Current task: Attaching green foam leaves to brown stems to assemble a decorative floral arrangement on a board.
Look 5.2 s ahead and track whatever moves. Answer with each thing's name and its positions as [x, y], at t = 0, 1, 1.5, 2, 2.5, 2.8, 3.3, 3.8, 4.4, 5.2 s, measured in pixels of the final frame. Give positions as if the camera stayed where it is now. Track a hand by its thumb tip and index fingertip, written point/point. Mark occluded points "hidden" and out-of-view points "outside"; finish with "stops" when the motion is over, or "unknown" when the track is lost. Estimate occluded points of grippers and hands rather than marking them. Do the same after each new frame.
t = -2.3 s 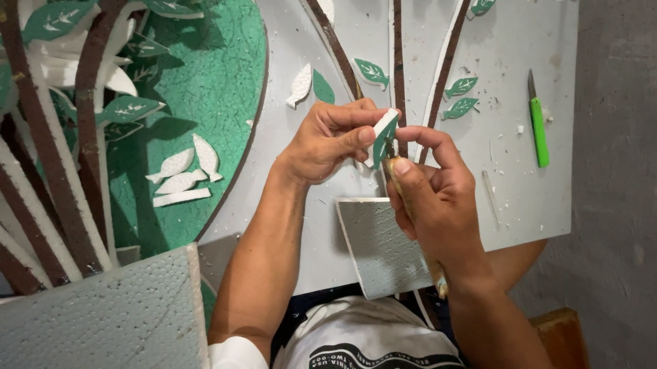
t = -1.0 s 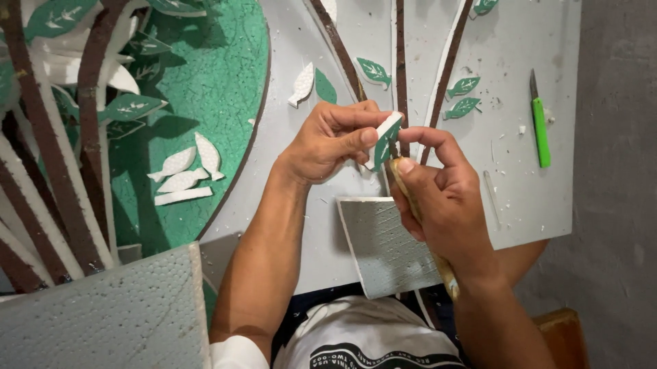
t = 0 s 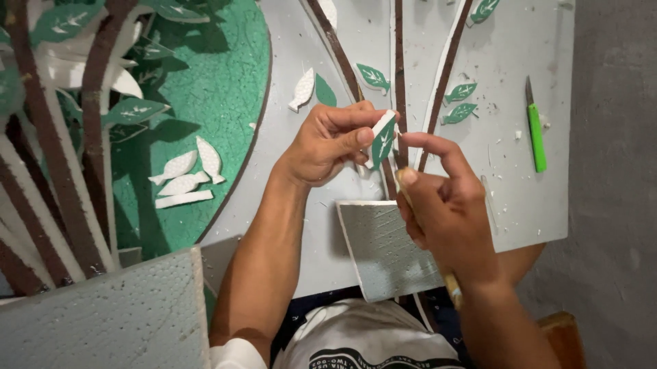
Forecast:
wooden-handled knife: [423, 225] [411, 207] [409, 205] [406, 207] [414, 215] [414, 213] [409, 217] [413, 220] [412, 222] [406, 217]
green foam leaf with carved veins: [382, 139] [378, 125] [379, 126] [379, 128] [380, 132] stops
left hand: [370, 135]/[390, 115] [367, 125]/[378, 99] [371, 127]/[381, 103] [370, 128]/[379, 102] [371, 132]/[381, 109] stops
right hand: [405, 172]/[398, 143] [406, 149]/[394, 124] [406, 146]/[395, 126] [401, 148]/[393, 126] [410, 155]/[398, 133] [411, 153]/[397, 133] [404, 161]/[395, 138] [410, 160]/[397, 137] [408, 163]/[399, 137] [403, 159]/[397, 134]

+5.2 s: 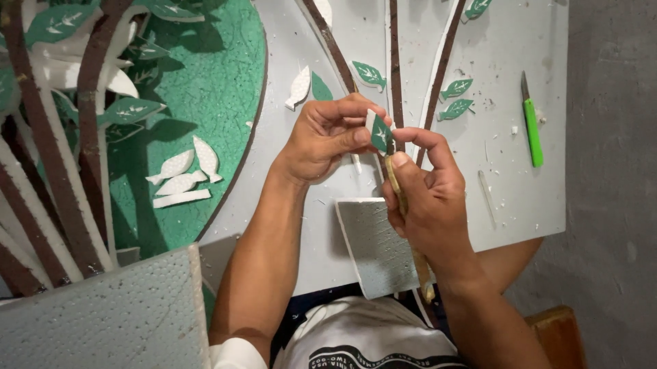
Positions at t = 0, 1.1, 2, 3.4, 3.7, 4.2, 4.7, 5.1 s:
wooden-handled knife: [404, 213] [421, 220] [410, 212] [412, 217] stops
right hand: [400, 155]/[394, 131] [412, 165]/[400, 133] [394, 160]/[389, 142] [398, 161]/[390, 144] [398, 162]/[391, 148] stops

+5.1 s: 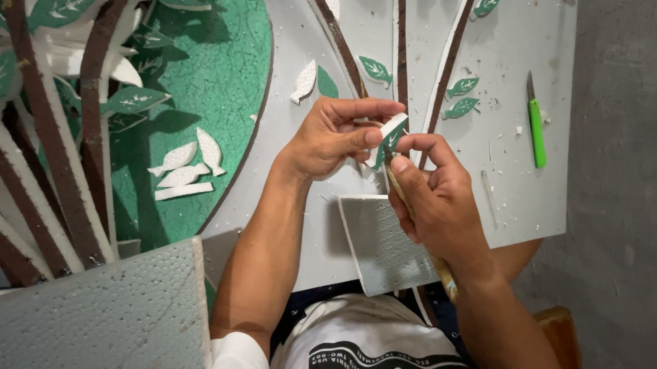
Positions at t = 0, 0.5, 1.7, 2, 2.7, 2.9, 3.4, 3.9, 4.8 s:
wooden-handled knife: [414, 215] [423, 226] [420, 211] [418, 210] [415, 212] [418, 213] [427, 225] [372, 204] [444, 154]
green foam leaf with carved veins: [389, 141] [383, 133] [385, 137] [387, 137] [387, 138] [388, 139] [386, 136] [375, 127] [418, 105]
left hand: [381, 137]/[393, 107] [371, 128]/[382, 99] [378, 134]/[388, 103] [379, 135]/[390, 103] [378, 136]/[389, 107] [379, 138]/[390, 108] [376, 134]/[386, 105] [362, 124]/[370, 93] [356, 118]/[372, 73]
right hand: [401, 163]/[395, 148] [406, 167]/[399, 147] [407, 161]/[397, 136] [404, 157]/[397, 137] [399, 162]/[395, 140] [401, 162]/[397, 139] [403, 171]/[395, 146] [371, 213]/[363, 172] [406, 135]/[417, 130]

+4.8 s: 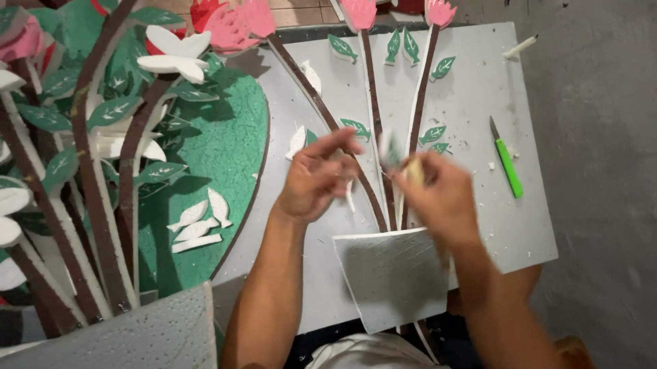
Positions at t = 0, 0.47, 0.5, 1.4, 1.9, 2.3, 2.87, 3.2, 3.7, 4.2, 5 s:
wooden-handled knife: [421, 190] [409, 149] [409, 148] [401, 109] [371, 136] [345, 159] [326, 61] [336, 59] [384, 182] [380, 197] [377, 222]
green foam leaf with carved veins: [391, 152] [396, 117] [396, 117] [386, 117] [392, 118] stops
green and white foam leaf: [311, 78] [311, 78] [311, 78] [311, 78] [311, 78] [311, 78] [305, 71] [316, 58] [334, 133] [328, 141] [339, 160]
plain green foam leaf: [311, 138] [311, 138] [311, 138] [311, 138] [305, 150] [306, 159] [307, 171] [307, 171] hidden hidden hidden
white foam leaf: [297, 141] [297, 141] [297, 141] [297, 141] [292, 146] [316, 165] [294, 143] stops
left hand: [339, 166]/[349, 129] [241, 147]/[286, 146] [239, 147]/[285, 148] [221, 148]/[258, 152] [217, 153]/[247, 157] [252, 143]/[277, 138] [283, 135]/[299, 130] [294, 131]/[304, 129] [324, 139]/[320, 123] [328, 153]/[320, 124] [335, 163]/[343, 137]
right hand: [386, 176]/[395, 171] [379, 131]/[393, 139] [378, 132]/[392, 140] [391, 123]/[383, 95] [306, 155]/[294, 134] [330, 174]/[320, 150] [306, 72]/[318, 63] [316, 66]/[323, 57] [348, 130]/[336, 117] [348, 147]/[343, 144] [366, 189]/[353, 165]

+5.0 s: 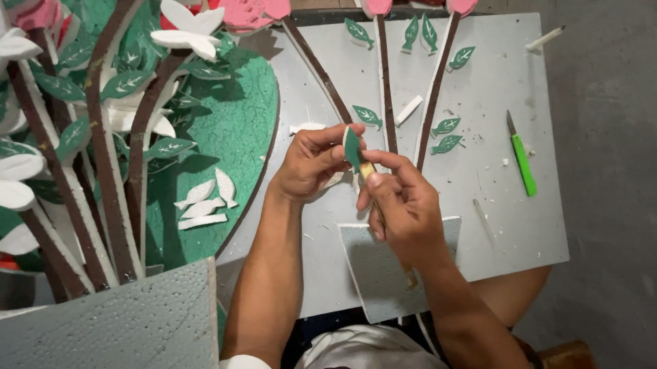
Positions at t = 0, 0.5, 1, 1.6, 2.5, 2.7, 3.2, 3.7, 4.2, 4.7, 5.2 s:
wooden-handled knife: [386, 212] [383, 213] [385, 210] [386, 213] [390, 224] [392, 225] [401, 233] [388, 218] [388, 219] [394, 228] [399, 232]
right hand: [377, 178]/[365, 154] [375, 172]/[363, 149] [377, 171]/[365, 149] [375, 170]/[370, 144] [373, 182]/[368, 142] [373, 184]/[368, 142] [385, 190]/[380, 150] [378, 166]/[367, 140] [374, 169]/[366, 143] [374, 179]/[366, 143] [376, 184]/[368, 145]

